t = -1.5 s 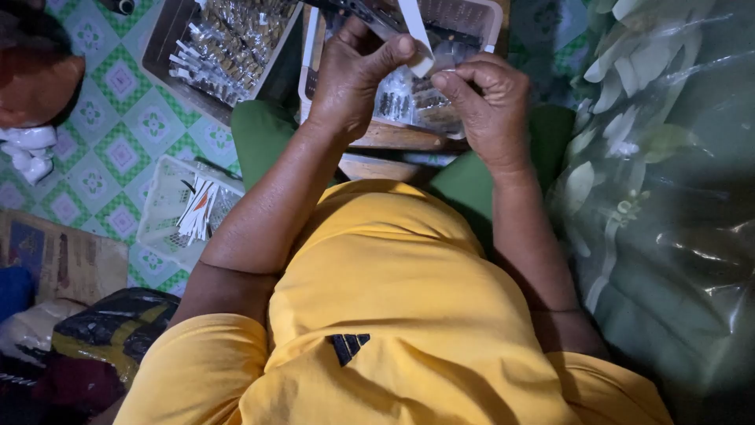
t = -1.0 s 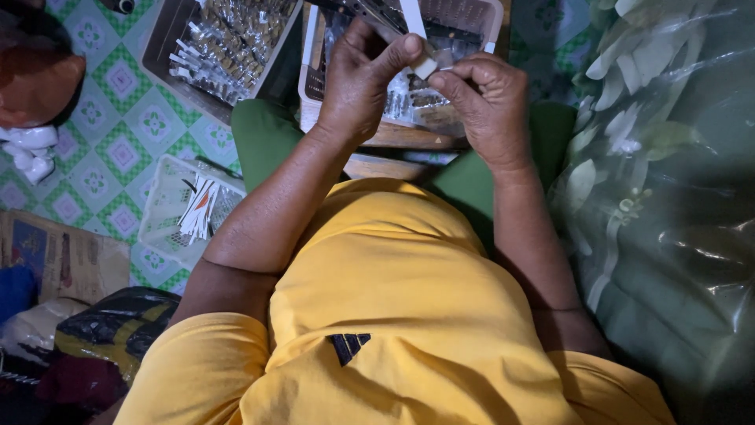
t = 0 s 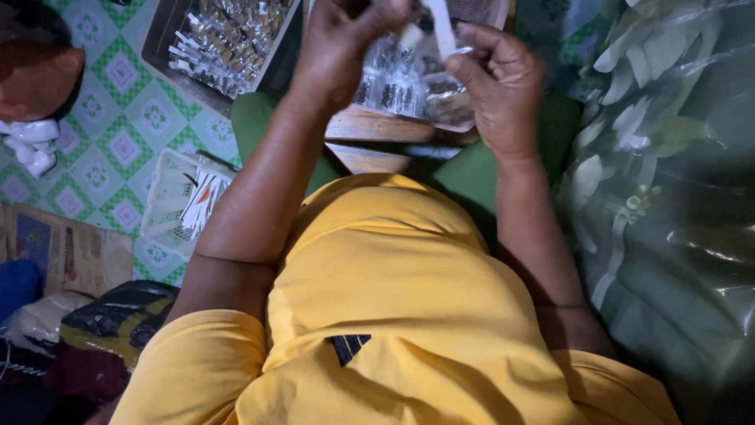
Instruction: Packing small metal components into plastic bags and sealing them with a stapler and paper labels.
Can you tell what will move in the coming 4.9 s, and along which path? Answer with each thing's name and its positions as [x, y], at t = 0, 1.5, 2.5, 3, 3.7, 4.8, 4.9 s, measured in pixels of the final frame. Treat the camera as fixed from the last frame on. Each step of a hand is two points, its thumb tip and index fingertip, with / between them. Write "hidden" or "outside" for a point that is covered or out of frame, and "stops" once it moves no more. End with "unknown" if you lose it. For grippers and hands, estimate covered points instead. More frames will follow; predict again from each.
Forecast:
metal stapler: [403, 18] [340, 24] [403, 16] [402, 15] [406, 18] [382, 5] [387, 7]
white paper label strip: [441, 24] [500, 19] [434, 43] [431, 44] [433, 47] [426, 19] [425, 19]
bunch of clear packets of small parts: [446, 90] [490, 65] [446, 89] [440, 86] stops
left hand: [406, 10]/outside [350, 53]/[352, 39] [432, 47]/outside [424, 41]/outside [425, 45]/outside [369, 4]/outside [384, 25]/[380, 1]
right hand: [448, 57]/[461, 29] [501, 36]/[510, 29] [450, 66]/[451, 52] [451, 70]/[446, 59] [438, 74]/[443, 67] [448, 62]/[455, 70] [446, 62]/[453, 70]

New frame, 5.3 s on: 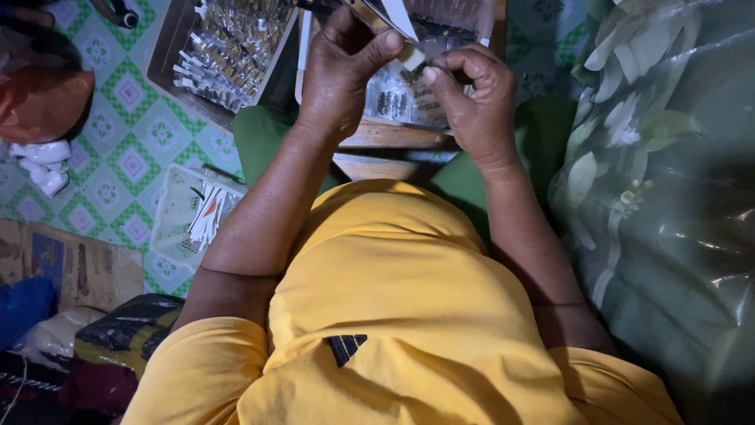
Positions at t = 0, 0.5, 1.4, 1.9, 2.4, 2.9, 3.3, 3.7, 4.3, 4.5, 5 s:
metal stapler: [375, 20] [378, 24] [356, 21] [397, 75] [455, 71] [444, 66] [425, 54] [383, 30] [374, 19] [375, 17] [381, 24]
white paper label strip: [399, 18] [404, 20] [466, 27] [545, 14] [554, 11] [554, 13] [544, 16] [535, 18] [434, 14] [429, 19] [426, 23]
bunch of clear packets of small parts: [427, 87] [429, 94] [461, 73] [518, 58] [526, 53] [527, 53] [529, 54] [516, 61] [449, 88] stops
left hand: [399, 44]/[387, 27] [404, 43]/[390, 36] [335, 8]/[358, 13] [407, 85]/[405, 72] [463, 93]/[452, 82] [451, 82]/[448, 73] [436, 61]/[432, 64] [403, 52]/[406, 49] [405, 45]/[404, 36] [408, 40]/[413, 29] [412, 47]/[407, 46]
right hand: [430, 69]/[437, 76] [417, 77]/[432, 48] [465, 52]/[478, 40] [538, 22]/[554, 20] [549, 16]/[561, 22] [549, 18]/[564, 19] [549, 18]/[565, 15] [530, 23]/[547, 26] [446, 64]/[455, 43] [443, 70]/[449, 47] [439, 82]/[445, 50]

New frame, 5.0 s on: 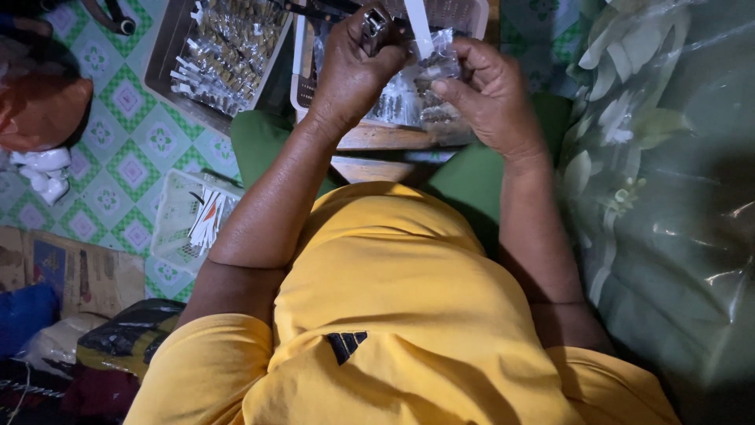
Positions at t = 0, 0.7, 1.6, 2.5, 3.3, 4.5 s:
metal stapler: [374, 27] [379, 34] [374, 53] [371, 34] [384, 41] [339, 11]
white paper label strip: [419, 26] [418, 24] [427, 22] [419, 30] [419, 23] [440, 16]
left hand: [406, 49]/[400, 48] [402, 49]/[400, 47] [405, 46]/[417, 49] [421, 58]/[419, 49] [430, 62]/[413, 63] [348, 19]/outside
right hand: [433, 83]/[438, 52] [433, 81]/[432, 55] [446, 75]/[436, 60] [445, 73]/[432, 59] [441, 62]/[441, 64] [454, 55]/[461, 48]

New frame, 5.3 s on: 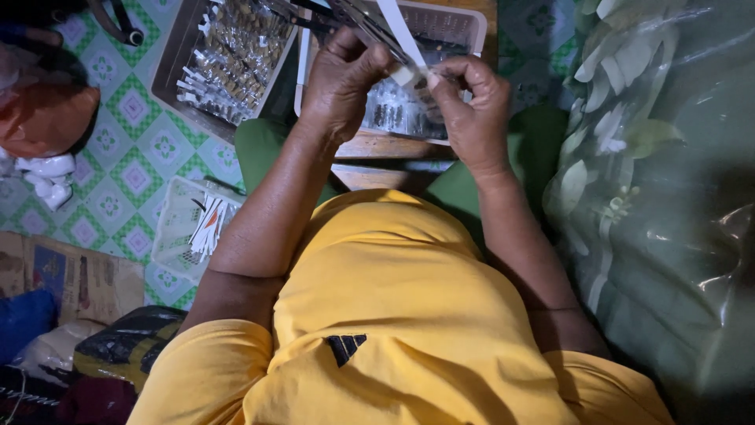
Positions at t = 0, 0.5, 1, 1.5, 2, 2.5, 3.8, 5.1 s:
metal stapler: [368, 32] [366, 29] [366, 26] [375, 40] [371, 42] [370, 43] [430, 90] [403, 60]
white paper label strip: [400, 31] [405, 28] [377, 17] [384, 19] [381, 18] [387, 24] hidden [536, 22]
bunch of clear packets of small parts: [429, 99] [432, 97] [430, 94] [434, 94] [433, 94] [431, 100] [519, 68] [514, 69]
left hand: [384, 56]/[379, 53] [388, 52]/[378, 34] [383, 41]/[376, 33] [401, 63]/[389, 55] [398, 58]/[386, 49] [406, 65]/[391, 55] [432, 106]/[424, 109] [413, 85]/[416, 77]
right hand: [433, 76]/[433, 76] [441, 75]/[439, 70] [437, 74]/[435, 74] [437, 76]/[433, 70] [427, 84]/[433, 60] [415, 85]/[424, 68] [548, 22]/[555, 33] [538, 27]/[543, 32]

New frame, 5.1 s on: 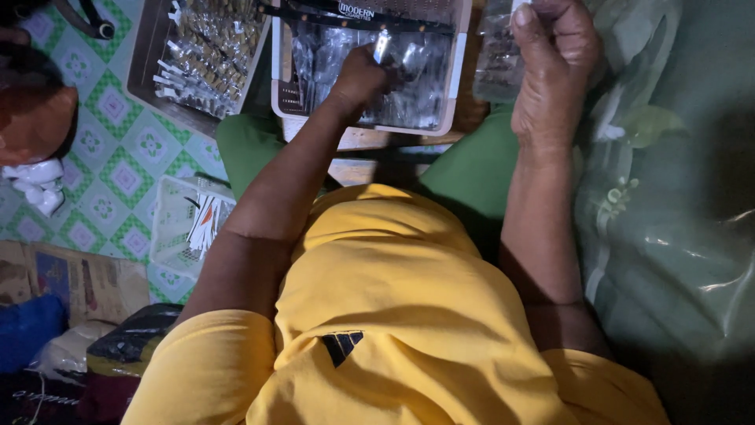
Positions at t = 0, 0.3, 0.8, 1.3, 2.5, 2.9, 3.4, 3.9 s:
metal stapler: [382, 47] [374, 46] [386, 47] [370, 28] [350, 23] [364, 42] [357, 48] [328, 32]
white paper label strip: [520, 5] [514, 6] [512, 9] outside outside [404, 16] [404, 15] outside
bunch of clear packets of small parts: [498, 59] [493, 62] [491, 64] [484, 69] [453, 83] [434, 96] [435, 97] [442, 92]
single clear packet of small parts: hidden [407, 68] [413, 64] [395, 67] [414, 39] [406, 67] [403, 70] [394, 62]
left hand: [395, 74]/[397, 64] [391, 74]/[393, 57] [403, 74]/[401, 59] [403, 47]/[393, 39] [385, 29]/[385, 22] [402, 60]/[369, 70] [396, 60]/[373, 67] [366, 46]/[359, 49]
right hand: [523, 11]/[528, 15] [512, 15]/[523, 12] [509, 20]/[520, 14] [519, 14]/outside [456, 39]/[459, 53] [418, 71]/[427, 72] [419, 70]/[426, 75] [456, 60]/[426, 53]

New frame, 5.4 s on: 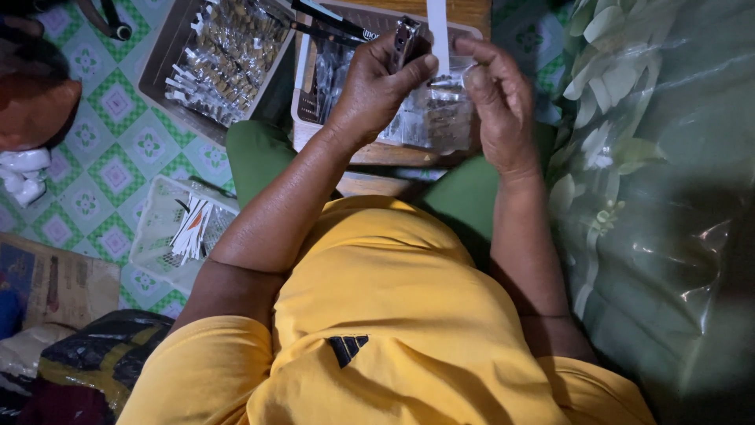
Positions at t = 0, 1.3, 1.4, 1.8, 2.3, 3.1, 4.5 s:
metal stapler: [405, 42] [359, 23] [361, 14] [374, 17] [390, 31] [384, 27] [368, 92]
white paper label strip: [438, 33] [434, 28] [432, 22] [419, 10] [398, 4] [432, 14] outside
bunch of clear packets of small parts: [448, 113] [444, 103] [442, 105] [438, 102] [440, 106] [442, 112] [463, 77]
left hand: [434, 60]/[426, 65] [363, 29]/outside [370, 36]/outside [397, 47]/[385, 16] [423, 59]/[410, 35] [412, 50]/[391, 27] [406, 116]/[402, 88]
right hand: [477, 76]/[461, 44] [449, 81]/[450, 77] [447, 83]/[446, 78] [442, 82]/[443, 82] [436, 87]/[435, 86] [444, 83]/[444, 82] [525, 43]/[506, 31]

